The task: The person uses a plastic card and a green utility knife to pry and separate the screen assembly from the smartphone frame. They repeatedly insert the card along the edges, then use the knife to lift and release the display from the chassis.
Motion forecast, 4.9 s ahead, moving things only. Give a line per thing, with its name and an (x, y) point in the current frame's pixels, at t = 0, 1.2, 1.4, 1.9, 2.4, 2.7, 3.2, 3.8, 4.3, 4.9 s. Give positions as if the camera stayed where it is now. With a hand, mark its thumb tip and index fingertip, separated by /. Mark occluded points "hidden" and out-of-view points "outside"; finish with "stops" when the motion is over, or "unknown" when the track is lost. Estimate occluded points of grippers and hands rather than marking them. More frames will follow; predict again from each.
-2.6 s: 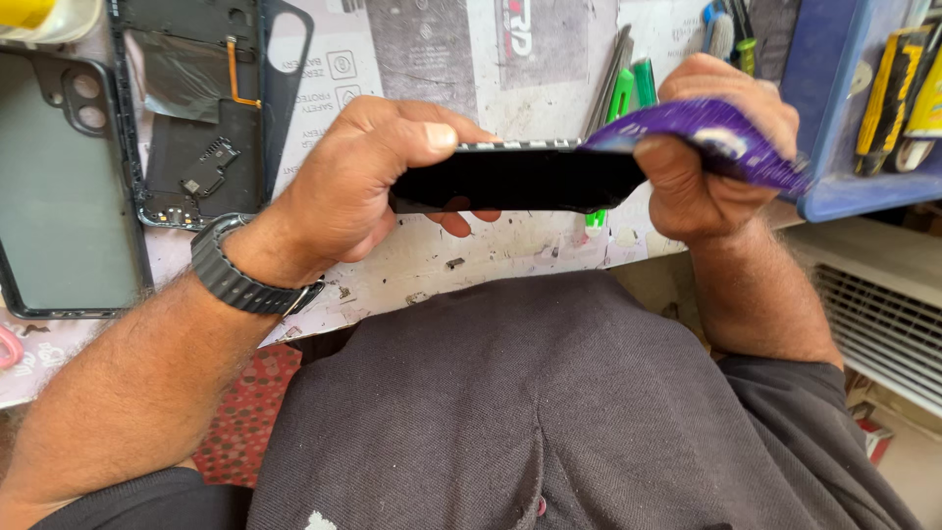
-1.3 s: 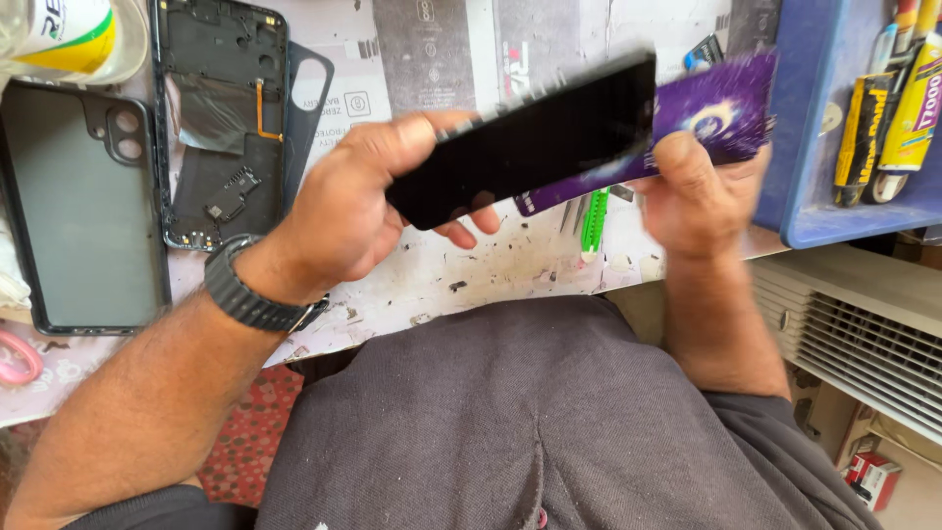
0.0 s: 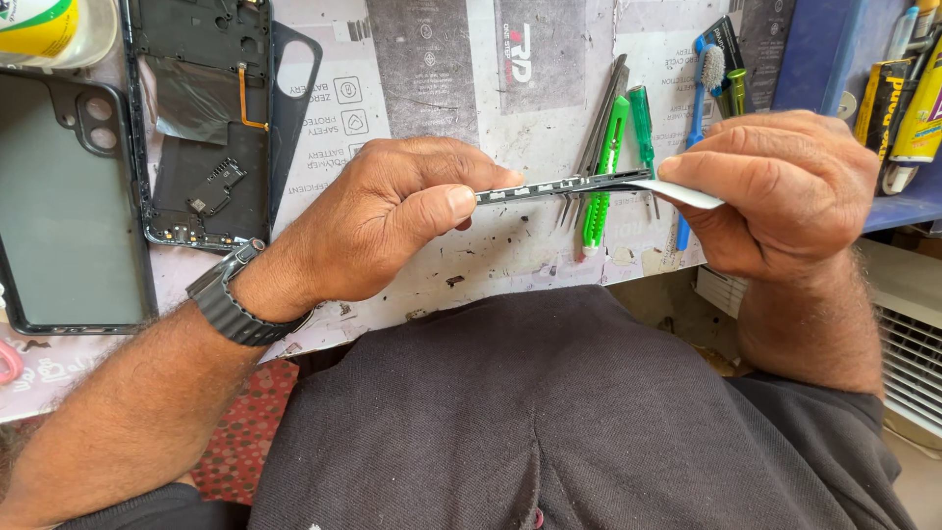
smartphone with cracked black screen: (527, 190) (546, 178) (539, 166) (521, 137) (475, 118) (491, 135) (485, 156) (457, 212) (459, 211) (467, 218)
purple plastic card: (670, 188) (636, 146) (631, 141) (623, 130) (606, 106) (624, 119) (590, 115) (531, 149) (530, 160) (514, 154)
left hand: (470, 203)/(504, 194) (505, 198)/(546, 163) (501, 169)/(544, 131) (477, 129)/(508, 96) (433, 108)/(463, 73) (448, 123)/(478, 86) (408, 116)/(475, 74) (344, 138)/(416, 104) (364, 158)/(435, 128) (378, 170)/(438, 139)

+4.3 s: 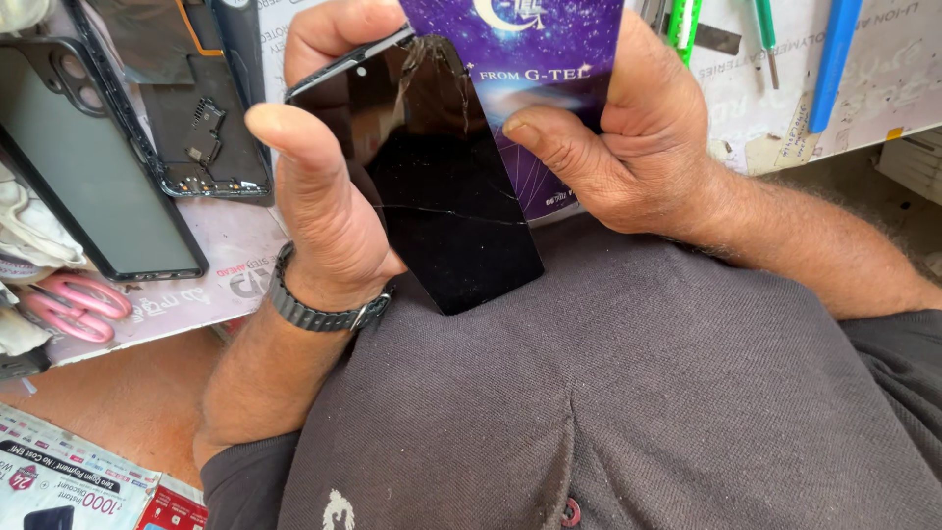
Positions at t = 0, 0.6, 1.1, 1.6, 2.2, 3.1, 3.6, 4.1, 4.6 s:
smartphone with cracked black screen: (424, 171) (431, 179) (427, 171) (416, 162) (395, 163) (394, 203) (382, 245) (359, 228) (356, 245)
purple plastic card: (523, 85) (499, 82) (515, 88) (510, 102) (504, 133) (511, 161) (545, 158) (517, 167) (516, 162)
left hand: (266, 134)/(387, 72) (283, 145)/(389, 86) (316, 155)/(385, 61) (324, 151)/(369, 57) (297, 173)/(332, 63) (216, 193)/(360, 94) (230, 213)/(375, 65) (228, 173)/(360, 67) (259, 187)/(366, 101)
right hand: (519, 138)/(539, 42) (504, 164)/(509, 63) (513, 150)/(520, 55) (519, 176)/(520, 93) (520, 210)/(507, 139) (520, 218)/(497, 168) (534, 195)/(500, 154) (520, 193)/(522, 173) (518, 196)/(504, 171)

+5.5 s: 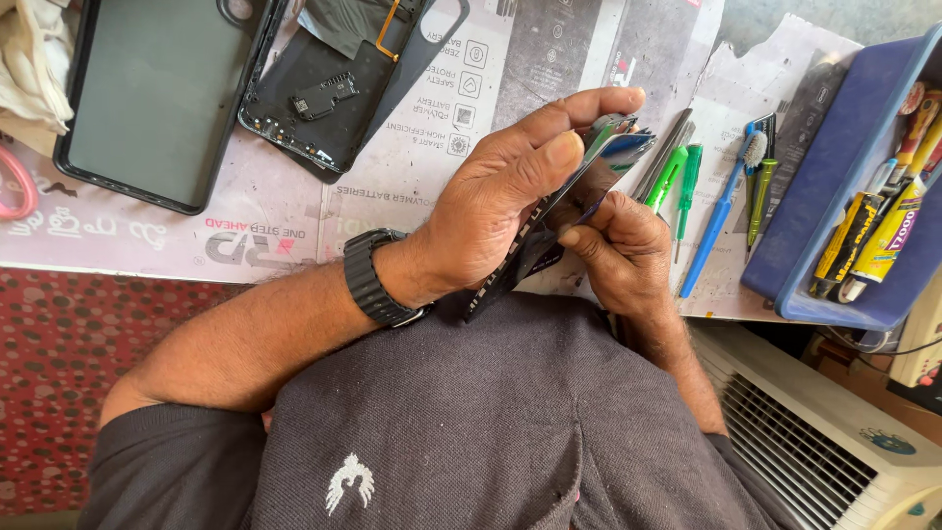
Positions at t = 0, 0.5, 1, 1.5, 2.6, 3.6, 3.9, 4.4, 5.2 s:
smartphone with cracked black screen: (553, 218) (534, 225) (532, 225) (534, 222) (538, 235) (526, 238) (531, 237) (542, 235) (560, 175)
purple plastic card: (565, 233) (557, 235) (540, 252) hidden (523, 266) (520, 273) (519, 270) (542, 244) (582, 199)
left hand: (562, 139)/(619, 117) (555, 149)/(603, 114) (549, 150)/(597, 116) (555, 145)/(606, 110) (583, 159)/(622, 142) (570, 154)/(612, 142) (571, 153)/(609, 142) (584, 160)/(601, 122) (561, 81)/(571, 62)
right hand: (566, 234)/(578, 239) (555, 232)/(576, 243) (550, 234)/(564, 241) (588, 224)/(592, 217) (602, 197)/(583, 175) (596, 223)/(556, 171) (594, 218)/(566, 175) (593, 188)/(628, 132) (664, 204)/(677, 189)

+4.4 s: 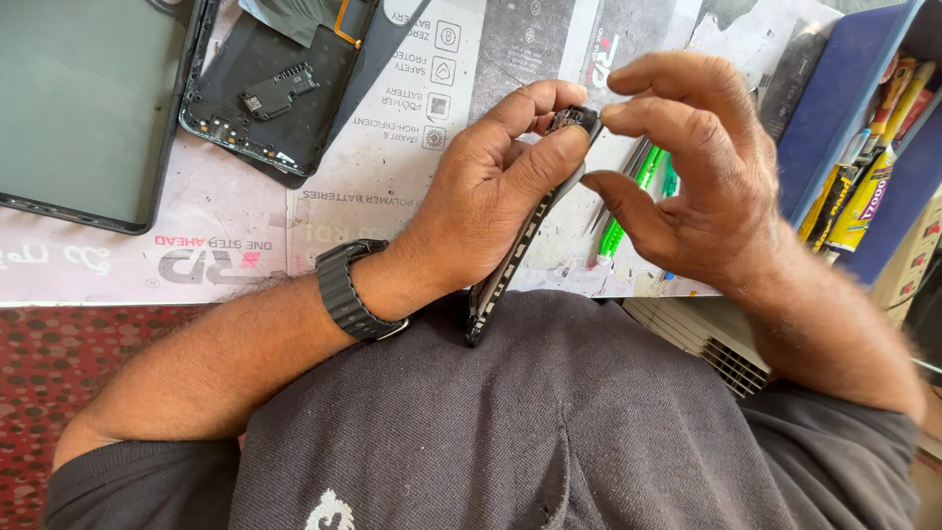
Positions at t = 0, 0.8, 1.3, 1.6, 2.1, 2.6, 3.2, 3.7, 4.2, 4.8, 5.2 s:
smartphone with cracked black screen: (530, 228) (547, 162) (558, 109) (595, 102) (585, 105) (578, 116) (603, 167) (621, 162) (630, 157) (614, 157) (616, 159)
purple plastic card: (530, 238) (572, 187) (579, 136) (614, 127) (607, 132) (596, 157) (607, 165) (625, 162) (645, 158) stops
green utility knife: (654, 172) (654, 172) (654, 172) (654, 172) (654, 172) (664, 171) (746, 262) (788, 310) (769, 301) (746, 304) (750, 305)
left hand: (574, 145)/(590, 99) (546, 57)/(554, 32) outside outside outside outside (636, 43)/(635, 7) (631, 72)/(634, 24) (624, 88)/(620, 37) (601, 103)/(598, 45) (604, 103)/(601, 45)
right hand: (584, 174)/(623, 113) (657, 183)/(670, 166) (735, 181)/(752, 170) (750, 190)/(772, 174) (755, 170)/(769, 163) (656, 173)/(696, 127) (746, 226)/(761, 174) (714, 281)/(740, 227) (692, 260)/(725, 205) (652, 239)/(701, 201) (638, 253)/(700, 203)

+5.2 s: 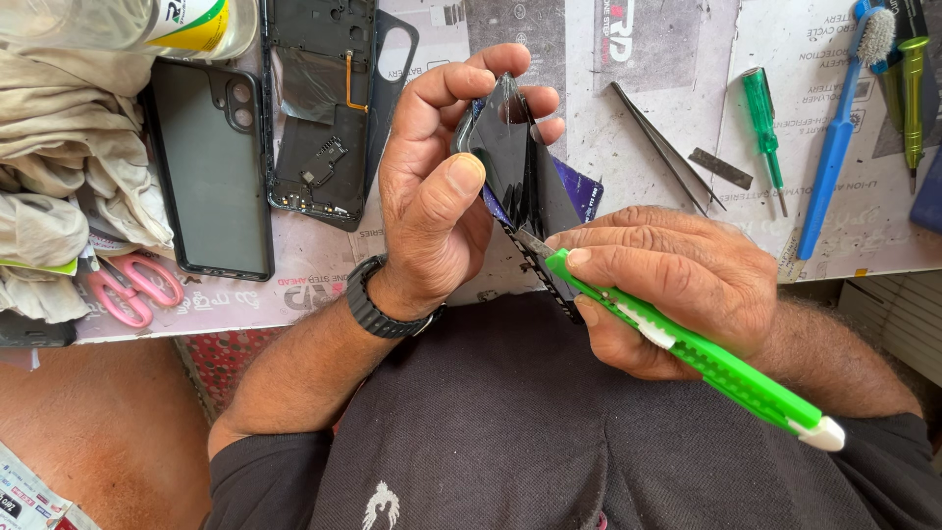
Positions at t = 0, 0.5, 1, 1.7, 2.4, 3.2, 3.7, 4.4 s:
smartphone with cracked black screen: (527, 199) (526, 199) (525, 199) (528, 204) (530, 199) (513, 194) (503, 201) (511, 194)
purple plastic card: (553, 191) (553, 191) (554, 192) (560, 198) (562, 192) (549, 195) (581, 225) (584, 203)
green utility knife: (686, 344) (693, 338) (698, 342) (688, 326) (690, 327) (766, 305) (837, 92) (837, 92)
left hand: (471, 164)/(488, 97) (470, 168)/(490, 98) (470, 172)/(491, 100) (471, 186)/(505, 118) (474, 178)/(491, 112) (438, 154)/(476, 103) (379, 97)/(482, 109) (399, 80)/(494, 100)
right hand: (568, 289)/(575, 243) (587, 274)/(583, 245) (591, 276)/(582, 247) (555, 281)/(570, 257) (556, 272)/(573, 251) (670, 217)/(685, 195) (673, 218)/(687, 176) (602, 218)/(585, 208)

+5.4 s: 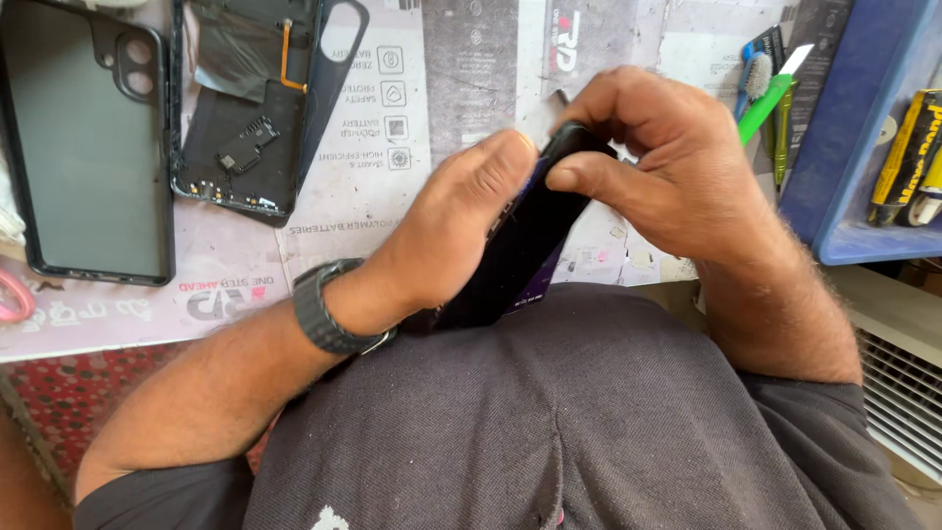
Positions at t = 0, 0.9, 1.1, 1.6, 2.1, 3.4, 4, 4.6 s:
smartphone with cracked black screen: (527, 233) (517, 246) (510, 244) (527, 232) (536, 180) (554, 119) (561, 152) (568, 193)
purple plastic card: (542, 268) (547, 276) (545, 278) (549, 269) (557, 240) (600, 152) (603, 135) (591, 176)
left hand: (514, 137)/(565, 167) (525, 204)/(473, 218) (517, 203)/(461, 218) (473, 208)/(444, 213) (520, 207)/(551, 119) (466, 127)/(557, 134) (493, 159)/(572, 136) (532, 207)/(590, 170)
right hand: (553, 170)/(569, 128) (556, 189)/(554, 177) (547, 187)/(546, 174) (564, 162)/(563, 149) (603, 166)/(597, 130) (628, 174)/(635, 162) (628, 154)/(632, 140) (606, 166)/(602, 136)

